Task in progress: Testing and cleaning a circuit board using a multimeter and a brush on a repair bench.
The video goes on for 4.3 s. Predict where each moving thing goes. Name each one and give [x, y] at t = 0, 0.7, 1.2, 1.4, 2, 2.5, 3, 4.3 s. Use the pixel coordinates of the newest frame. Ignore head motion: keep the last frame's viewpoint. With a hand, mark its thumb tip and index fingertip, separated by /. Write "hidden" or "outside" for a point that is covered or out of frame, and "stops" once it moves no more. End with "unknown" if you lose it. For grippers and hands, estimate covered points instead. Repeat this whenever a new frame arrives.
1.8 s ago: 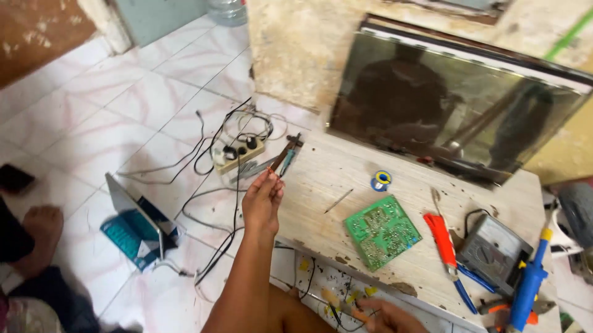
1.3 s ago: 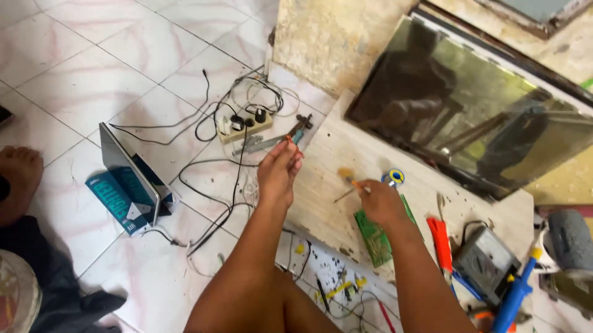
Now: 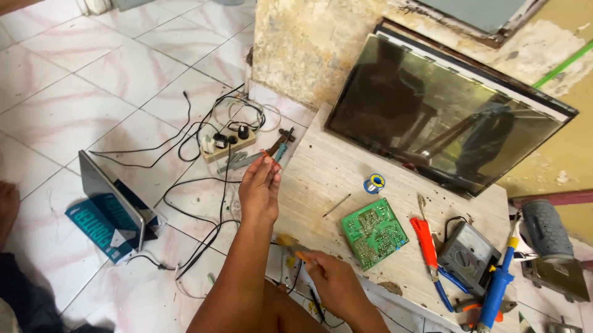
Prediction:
orange-handled paintbrush: [296, 251] [313, 183] [332, 184] [295, 224] outside outside outside outside
black multimeter probe: [316, 304] [316, 304] [316, 304] [316, 304] [316, 304] [316, 304] [347, 303] outside
left hand: [266, 161]/[264, 158] [264, 155]/[260, 156] [265, 158]/[263, 156] [266, 162]/[265, 158] [296, 177]/[292, 172] [358, 250]/[361, 247] [340, 317]/[346, 309] outside/[379, 323]
right hand: [313, 264]/[306, 254] [329, 190]/[321, 186] [334, 198]/[328, 193] [312, 242]/[298, 232] outside outside outside outside

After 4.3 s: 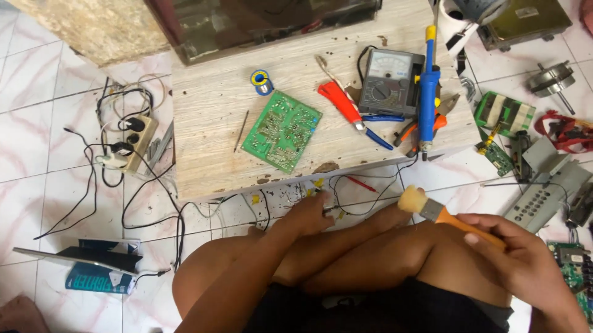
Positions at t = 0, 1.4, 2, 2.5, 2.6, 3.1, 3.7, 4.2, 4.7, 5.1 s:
orange-handled paintbrush: [443, 216] [409, 203] [312, 195] [299, 204] [308, 231] [291, 210] [318, 223] [306, 221] [349, 206] [314, 180]
black multimeter probe: [330, 210] hidden hidden hidden [381, 217] stops
left hand: [328, 222]/[330, 198] [425, 230]/[422, 222] [202, 203]/[202, 194] [197, 193]/[197, 188] [192, 192]/[193, 187] [189, 190]/[190, 185] [183, 197]/[187, 192] [172, 201]/[178, 196] [171, 201]/[169, 195] [174, 196]/[173, 190]
right hand: [469, 243]/[458, 223] [435, 220]/[427, 205] [327, 201]/[320, 196] [320, 206]/[311, 204] [317, 220]/[310, 223] [309, 208]/[304, 210] [322, 214]/[320, 220] [313, 218]/[314, 217] [370, 211]/[361, 203] [331, 190]/[327, 185]

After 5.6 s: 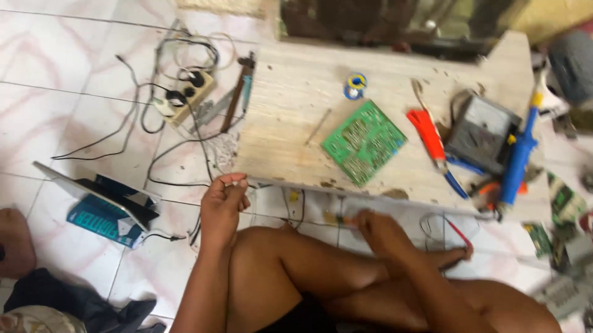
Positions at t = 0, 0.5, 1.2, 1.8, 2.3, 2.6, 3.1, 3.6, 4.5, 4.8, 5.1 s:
orange-handled paintbrush: [343, 220] [339, 238] [355, 244] [356, 248] [401, 246] [356, 210] [360, 205] [332, 211] [299, 223] [303, 220] [290, 219]
left hand: [243, 182]/[243, 176] [249, 186]/[249, 180] [249, 191]/[249, 184] [258, 186]/[259, 180] [267, 190]/[263, 192] [264, 190]/[265, 200] [251, 191]/[253, 194] [249, 186]/[251, 189] [266, 177]/[267, 185] [262, 177]/[264, 186] [262, 176]/[264, 185]
right hand: [358, 224]/[354, 225] [354, 238]/[351, 239] [372, 241]/[369, 243] [370, 251]/[370, 250] [411, 252]/[409, 245] [373, 218]/[369, 212] [375, 222]/[372, 211] [346, 222]/[342, 220] [317, 224]/[311, 223] [321, 221]/[315, 219] [306, 220]/[300, 218]

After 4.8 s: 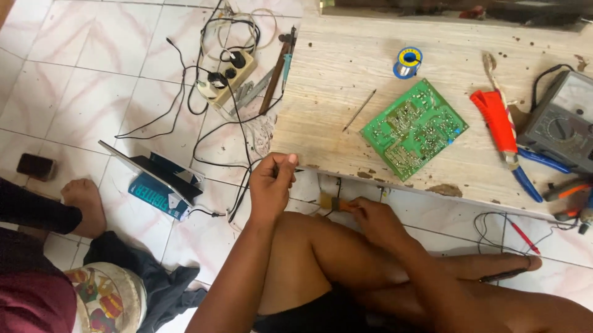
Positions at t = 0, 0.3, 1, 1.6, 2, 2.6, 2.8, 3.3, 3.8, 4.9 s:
orange-handled paintbrush: [339, 204] [325, 203] [307, 202] [327, 208] [380, 209] [387, 208] [385, 208] [348, 218] [341, 189] [314, 181]
grey and black power cord with plug: [321, 184] [321, 184] hidden hidden [337, 183] [319, 175] [319, 173] [290, 169] [253, 178] [242, 185]
left hand: [294, 160]/[296, 169] [294, 159]/[296, 169] [292, 156]/[296, 165] [296, 163]/[297, 177] [344, 221]/[335, 211] [329, 196]/[324, 195] [328, 195]/[323, 193] [279, 191]/[276, 188] [238, 205]/[243, 202] [226, 212]/[229, 205]
right hand: [359, 207]/[353, 204] [343, 205]/[336, 203] [322, 201]/[313, 195] [348, 210]/[338, 202] [402, 217]/[394, 210] [405, 217]/[396, 210] [404, 217]/[395, 210] [366, 220]/[358, 214] [354, 203]/[348, 197] [332, 190]/[325, 183]

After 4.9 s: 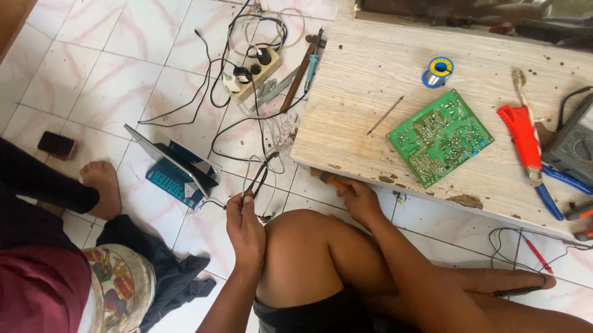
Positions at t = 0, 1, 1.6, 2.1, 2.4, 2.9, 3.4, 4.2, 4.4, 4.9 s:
orange-handled paintbrush: [331, 179] [351, 179] [363, 217] [408, 240] [411, 208] [426, 222] [428, 232] [470, 246] [475, 251] [464, 244]
grey and black power cord with plug: [258, 178] [251, 178] [255, 175] [257, 174] [256, 173] [241, 180] [235, 193] [239, 203] stops
left hand: [246, 202]/[249, 195] [241, 210]/[244, 204] [242, 202]/[247, 198] [248, 201]/[252, 195] [245, 202]/[250, 197] [227, 213]/[232, 205] [218, 221]/[210, 210] [381, 209]/[374, 209] [361, 176]/[355, 174] [363, 175]/[355, 171]
right hand: [348, 190]/[341, 183] [364, 192]/[361, 188] [384, 222]/[376, 216] [434, 245]/[426, 240] [438, 224]/[429, 212] [448, 228]/[442, 222] [455, 249]/[445, 236] [503, 264]/[490, 251] [498, 265]/[488, 254] [491, 259]/[477, 249]

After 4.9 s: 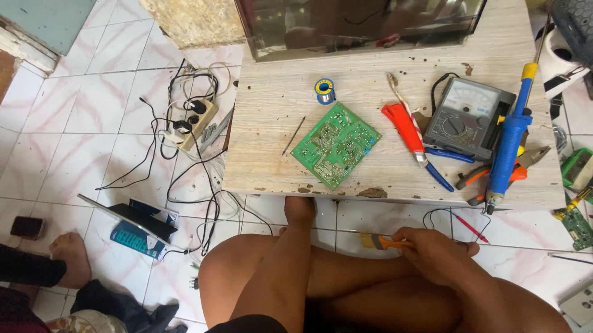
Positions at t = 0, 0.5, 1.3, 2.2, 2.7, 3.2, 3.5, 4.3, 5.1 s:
orange-handled paintbrush: [384, 242] [388, 242] [389, 244] [391, 245] [391, 248] [392, 252] [392, 251] [444, 213] [422, 219]
left hand: [306, 198]/[300, 196] [310, 194]/[307, 191] [307, 196]/[305, 195] [317, 198]/[315, 205] [318, 201]/[318, 210] [322, 209]/[324, 207] [323, 208]/[327, 206] [336, 214]/[338, 209] [344, 218]/[344, 213]
right hand: [405, 250]/[396, 245] [407, 251]/[399, 244] [406, 250]/[399, 243] [411, 255]/[402, 246] [407, 260]/[402, 248] [409, 263]/[404, 251] [408, 260]/[403, 248] [434, 235]/[443, 212] [420, 238]/[422, 224]

